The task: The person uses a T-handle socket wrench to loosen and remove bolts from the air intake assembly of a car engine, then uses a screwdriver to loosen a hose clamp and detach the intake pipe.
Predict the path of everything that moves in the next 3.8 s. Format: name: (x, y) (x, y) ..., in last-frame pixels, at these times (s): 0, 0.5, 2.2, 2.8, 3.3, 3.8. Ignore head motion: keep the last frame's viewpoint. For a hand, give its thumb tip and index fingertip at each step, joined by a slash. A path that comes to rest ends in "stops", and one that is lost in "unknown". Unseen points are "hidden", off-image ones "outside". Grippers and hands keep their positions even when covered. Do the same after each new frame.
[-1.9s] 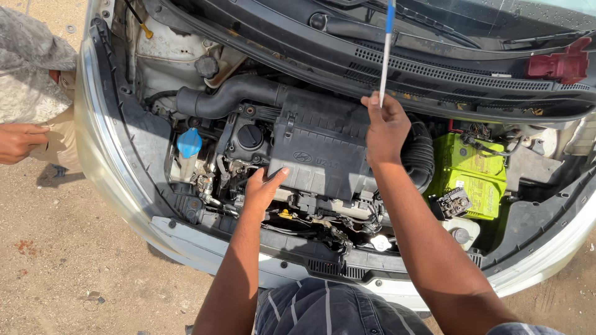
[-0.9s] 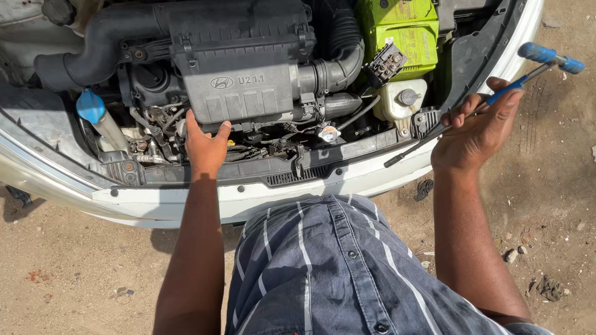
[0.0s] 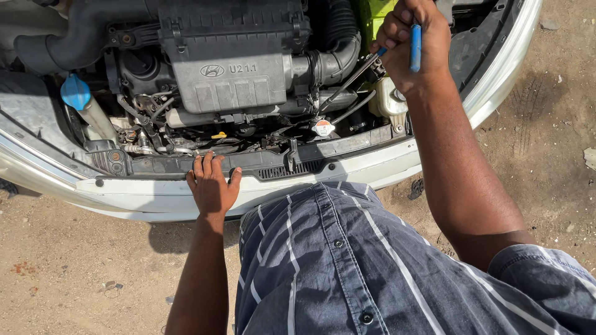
blue T-handle socket wrench: (374, 58) (371, 52) hidden (366, 45) (374, 42) (384, 36)
left hand: (239, 170)/(220, 158) (239, 172)/(220, 158) (239, 173)/(220, 159) (241, 172)/(221, 159) (242, 170)/(224, 157) (317, 105)/(314, 100)

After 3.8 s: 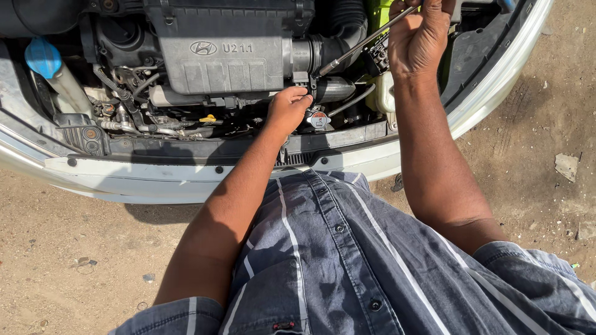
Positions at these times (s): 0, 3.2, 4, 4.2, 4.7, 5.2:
blue T-handle socket wrench: (386, 28) (439, 55) (353, 124) (369, 61) (322, 9) (331, 20)
left hand: (311, 97)/(308, 91) (269, 143)/(270, 139) (213, 37)/outside (214, 34)/outside (203, 31)/outside (201, 29)/(161, 4)
right hand: (437, 1)/outside outside (381, 159)/(376, 167) (404, 118)/(401, 117) (384, 30)/(392, 31) (393, 25)/(403, 19)

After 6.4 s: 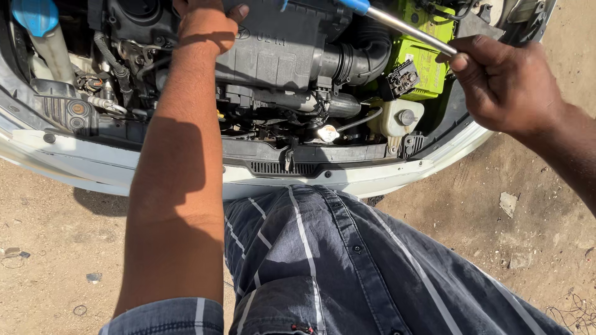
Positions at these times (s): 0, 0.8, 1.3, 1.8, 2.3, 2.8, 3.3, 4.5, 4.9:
blue T-handle socket wrench: (391, 20) (387, 65) (391, 63) (368, 73) (363, 105) (388, 38) (396, 59) (378, 132) (428, 143)
left hand: (240, 12)/outside (225, 23)/(213, 8) (221, 21)/(210, 15) (223, 24)/(212, 18) (221, 27)/(211, 19) (223, 29)/(215, 21) (222, 30)/(214, 19) (218, 25)/(212, 15) (227, 22)/(208, 5)
right hand: (451, 61)/(453, 57) (449, 70)/(456, 66) (452, 79)/(458, 82) (436, 97)/(440, 84) (428, 112)/(429, 100) (430, 77)/(431, 63) (435, 116)/(430, 112) (399, 185)/(394, 181) (410, 195)/(402, 194)

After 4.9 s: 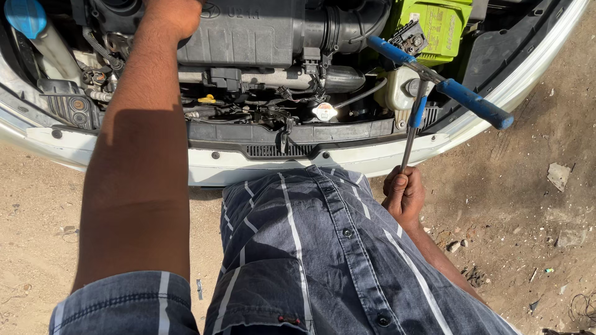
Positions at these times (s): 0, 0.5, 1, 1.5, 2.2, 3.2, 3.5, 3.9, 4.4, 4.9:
blue T-handle socket wrench: (416, 119) (398, 122) (355, 119) (367, 114) (361, 108) (373, 118) (361, 116) (325, 137) (318, 152) (315, 140)
left hand: (201, 11)/outside (209, 1)/outside outside outside outside outside outside outside outside outside
right hand: (397, 176)/(391, 176) (389, 171)/(381, 169) (375, 160)/(376, 173) (382, 166)/(383, 185) (379, 162)/(378, 177) (380, 172)/(373, 193) (373, 171)/(363, 189) (365, 172)/(368, 165) (369, 172)/(371, 163) (365, 167)/(368, 157)

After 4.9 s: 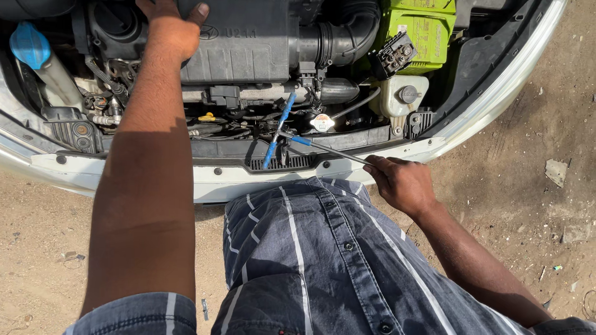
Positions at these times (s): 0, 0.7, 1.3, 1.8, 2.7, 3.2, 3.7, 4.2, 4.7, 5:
blue T-handle socket wrench: (317, 145) (544, 124) (381, 66) (406, 67) (540, 105) (406, 55) (433, 52) (343, 86) (399, 114) (380, 167)
dark grey air filter housing with intake duct: (231, 26) (231, 26) (231, 26) (231, 26) (231, 26) (231, 26) (231, 26) (231, 26) (225, 17) (219, 21)
left hand: (200, 13)/outside (199, 13)/outside (195, 15)/outside (197, 17)/outside (199, 16)/(187, 17) (198, 12)/outside (198, 17)/outside (197, 19)/outside (315, 88)/(320, 27) (311, 93)/(322, 34)
right hand: (368, 169)/(370, 158) (463, 152)/(439, 152) (378, 129)/(375, 152) (387, 130)/(384, 152) (506, 132)/(472, 137) (415, 130)/(405, 153) (421, 126)/(406, 151) (370, 135)/(370, 157) (391, 170)/(398, 193) (378, 209)/(386, 232)

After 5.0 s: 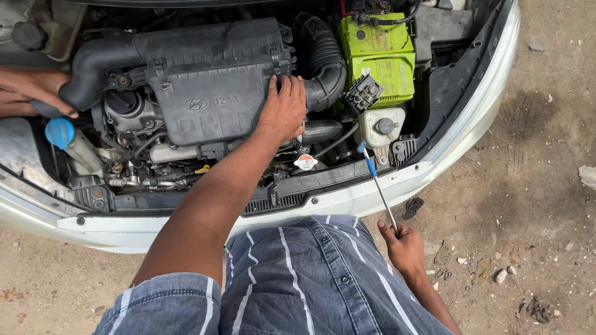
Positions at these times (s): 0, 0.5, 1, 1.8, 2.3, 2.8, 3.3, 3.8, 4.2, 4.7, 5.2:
blue T-handle socket wrench: (376, 181) (339, 195) (376, 212) (375, 222) (361, 221) (359, 223) (359, 228) (370, 236) (364, 225) (314, 180) (314, 162)
dark grey air filter housing with intake duct: (212, 82) (208, 69) (196, 55) (209, 72) (200, 68) (208, 51) (226, 103) (222, 115) (217, 124) (211, 119) (207, 127)
left hand: (298, 124)/(297, 75) (294, 117)/(285, 96) (287, 111)/(273, 84) (146, 94)/(90, 26) (169, 93)/(164, 98) (170, 83)/(179, 94) (208, 171)/(210, 151) (222, 177)/(218, 150) (216, 175)/(212, 156) (213, 174)/(211, 161) (211, 178)/(211, 167)
right hand: (380, 222)/(392, 244) (366, 226)/(375, 238) (376, 236)/(378, 246) (366, 235)/(367, 252) (361, 235)/(368, 251) (357, 230)/(363, 241) (351, 242)/(347, 251) (356, 251)/(344, 236) (318, 268)/(301, 267) (305, 229)/(302, 237) (317, 204)/(318, 220)

